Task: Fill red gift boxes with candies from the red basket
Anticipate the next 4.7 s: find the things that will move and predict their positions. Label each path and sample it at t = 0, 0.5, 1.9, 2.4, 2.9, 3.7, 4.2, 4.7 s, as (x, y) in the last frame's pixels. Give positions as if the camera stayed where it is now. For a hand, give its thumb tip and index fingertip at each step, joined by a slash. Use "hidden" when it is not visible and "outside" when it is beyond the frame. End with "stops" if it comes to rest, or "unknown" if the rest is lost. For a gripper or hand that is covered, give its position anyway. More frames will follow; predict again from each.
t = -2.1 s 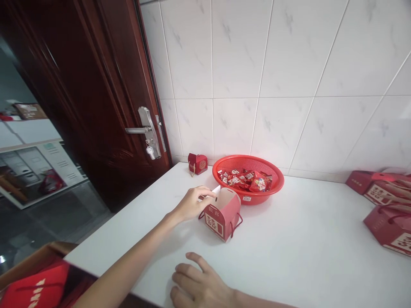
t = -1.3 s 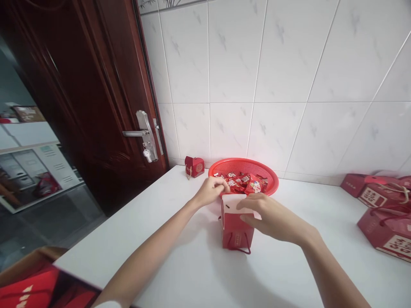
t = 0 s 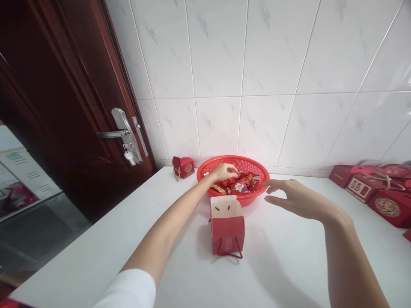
left hand: (234, 179)/(236, 173) (230, 199)/(239, 189) (239, 175)/(232, 168) (239, 178)/(237, 173) (238, 170)/(233, 171) (233, 196)/(237, 188) (228, 173)/(231, 165) unknown
right hand: (267, 195)/(259, 193) (255, 203)/(245, 192) (247, 184)/(243, 184) (243, 180)/(243, 182) stops

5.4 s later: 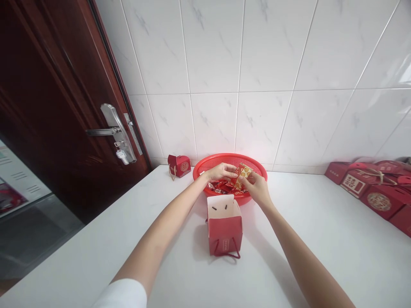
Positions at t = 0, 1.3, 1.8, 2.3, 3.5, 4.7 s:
bunch of red and gold wrapped candies: (243, 175) (251, 172) (249, 173) (249, 173) stops
left hand: (240, 179)/(240, 177) (219, 165)/(218, 166) unknown
right hand: (239, 176)/(243, 180) (246, 169)/(249, 170) (245, 170)/(247, 172) (245, 171)/(247, 171) (246, 170)/(247, 170) (249, 166)/(246, 165)

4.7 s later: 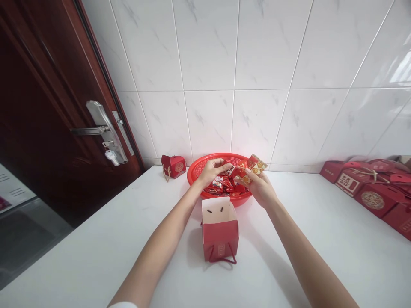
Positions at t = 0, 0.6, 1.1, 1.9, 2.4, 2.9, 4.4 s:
bunch of red and gold wrapped candies: (248, 171) (245, 172) (244, 173) (246, 173) (231, 181) (223, 191) (227, 197)
left hand: (234, 164)/(226, 170) (230, 161)/(224, 171) (211, 190)/(209, 183) (220, 169)/(215, 171) (215, 181)/(212, 180) (209, 198)/(209, 204) (215, 218)/(219, 204)
right hand: (245, 167)/(242, 165) (238, 172)/(235, 169) (239, 171)/(236, 169) (243, 169)/(238, 167) (220, 187)/(219, 186) (215, 200)/(217, 199) (221, 210)/(230, 210)

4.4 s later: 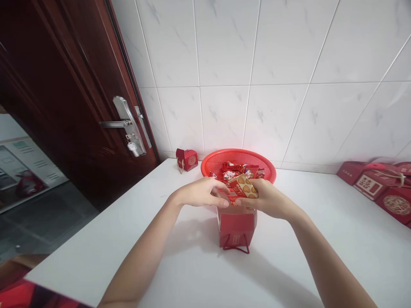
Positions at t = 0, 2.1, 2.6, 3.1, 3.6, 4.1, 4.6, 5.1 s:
red gift box with cord handles: (236, 225) (235, 228) (237, 228) (232, 223) (232, 224) (232, 226) (232, 226) (237, 237)
bunch of red and gold wrapped candies: (240, 189) (230, 227) (231, 224) (233, 222) hidden hidden hidden hidden
left hand: (229, 207)/(232, 196) (226, 241)/(238, 184) (229, 242)/(239, 185) (227, 227)/(230, 183) (224, 213)/(220, 215) (234, 225)/(231, 216) (232, 231)/(234, 213) (248, 224)/(234, 215)
right hand: (235, 200)/(243, 201) (237, 226)/(236, 237) unknown

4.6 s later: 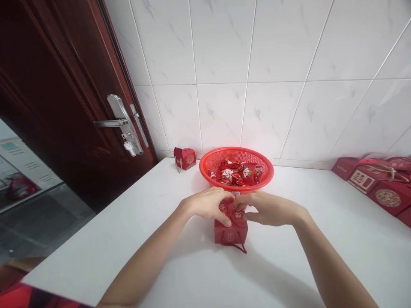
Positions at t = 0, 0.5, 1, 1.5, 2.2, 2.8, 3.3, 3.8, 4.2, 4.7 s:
red gift box with cord handles: (231, 222) (237, 233) (236, 232) (235, 234) (229, 218) (232, 223) (238, 232) (238, 232) (241, 230) (239, 212)
left hand: (231, 227)/(233, 210) (247, 220)/(233, 212) (247, 220)/(239, 215) (235, 216)/(238, 207) (223, 216)/(226, 198) (231, 243)/(236, 214) (221, 220)/(226, 199) (203, 199)/(208, 190) (228, 195)/(237, 180) (243, 182)/(246, 164)
right hand: (245, 215)/(239, 220) (243, 236)/(234, 211) (244, 242)/(241, 217) (241, 242)/(236, 207) (254, 234)/(251, 217) (248, 217)/(251, 220) (245, 221)/(242, 216) (244, 226)/(242, 219) (245, 196)/(249, 197) (239, 179)/(244, 186)

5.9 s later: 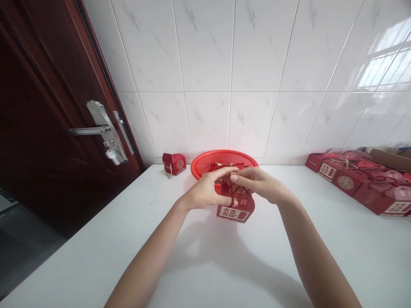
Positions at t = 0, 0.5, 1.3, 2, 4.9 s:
red gift box with cord handles: (236, 203) (239, 209) (240, 216) (263, 201) (328, 190)
left hand: (234, 202)/(239, 168) (231, 198)/(236, 166) (234, 208)/(241, 192) (239, 191)/(239, 183) unknown
right hand: (229, 176)/(230, 193) (227, 182)/(244, 190) (242, 194)/(244, 192) (272, 175)/(274, 176) unknown

